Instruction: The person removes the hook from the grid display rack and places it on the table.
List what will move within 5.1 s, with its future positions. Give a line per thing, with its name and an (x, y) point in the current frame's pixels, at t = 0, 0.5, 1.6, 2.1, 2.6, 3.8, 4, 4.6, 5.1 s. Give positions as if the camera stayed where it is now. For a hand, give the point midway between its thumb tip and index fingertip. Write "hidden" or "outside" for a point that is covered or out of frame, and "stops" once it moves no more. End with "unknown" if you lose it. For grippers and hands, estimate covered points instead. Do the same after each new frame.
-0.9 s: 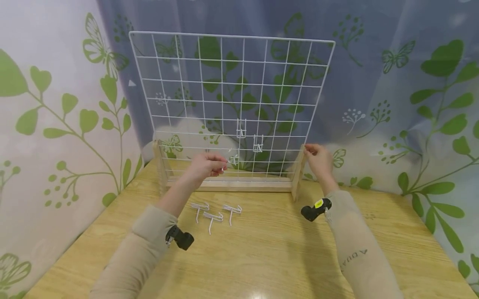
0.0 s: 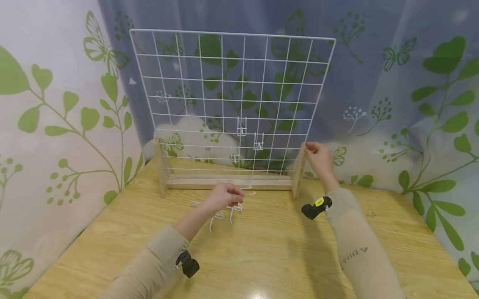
white metal hook: (245, 193) (251, 212) (248, 223) (248, 222) (246, 222) stops
left hand: (244, 196) (247, 213) (244, 225) (244, 223) (241, 224) (236, 189) (234, 181) (233, 156) (236, 138)

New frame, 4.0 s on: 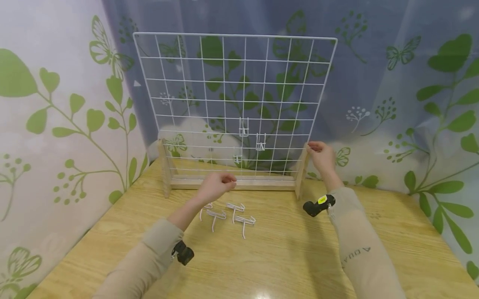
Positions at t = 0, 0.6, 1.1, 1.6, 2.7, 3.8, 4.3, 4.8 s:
white metal hook: (244, 129) (244, 129) (244, 129) (244, 129) (247, 126) (270, 168) (275, 183) (276, 195)
left hand: (236, 182) (235, 156) (238, 138) (243, 131) (249, 127) (268, 171) (273, 185) (273, 196)

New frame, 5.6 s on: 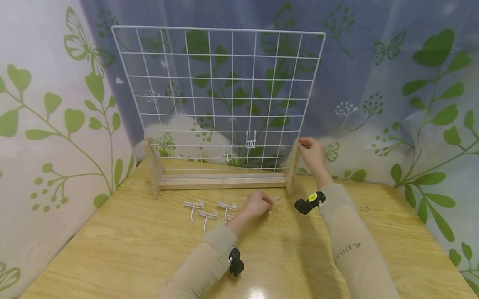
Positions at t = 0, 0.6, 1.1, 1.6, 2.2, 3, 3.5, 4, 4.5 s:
left hand: (270, 203) (270, 207) (268, 207) (267, 207) (265, 197) (238, 169) (227, 157) (228, 154) (231, 156)

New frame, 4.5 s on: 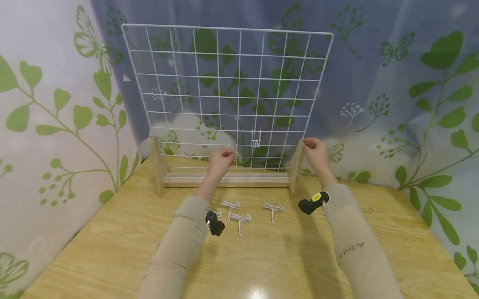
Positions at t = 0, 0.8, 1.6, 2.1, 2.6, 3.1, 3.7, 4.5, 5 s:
white metal hook: (236, 154) (244, 158) (270, 189) (277, 204) (276, 213) (274, 222) (272, 226) stops
left hand: (236, 155) (244, 158) (267, 191) (272, 206) (271, 213) (268, 221) (266, 224) stops

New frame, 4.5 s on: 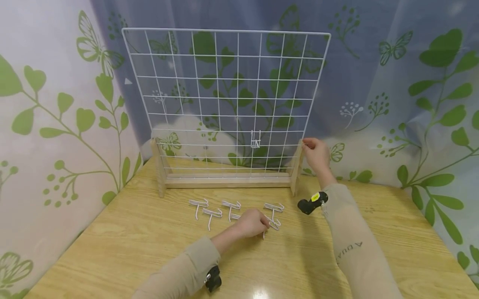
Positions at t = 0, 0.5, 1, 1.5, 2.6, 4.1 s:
left hand: (266, 224) (266, 223) (267, 212) (265, 190) (252, 145) (259, 142)

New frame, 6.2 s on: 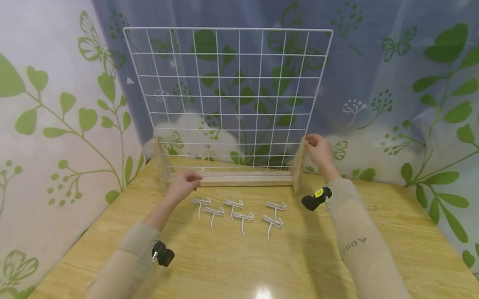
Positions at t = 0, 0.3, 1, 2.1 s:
white metal hook: (203, 175) (193, 186) (185, 203) (186, 208)
left hand: (203, 180) (194, 189) (186, 205) (185, 208)

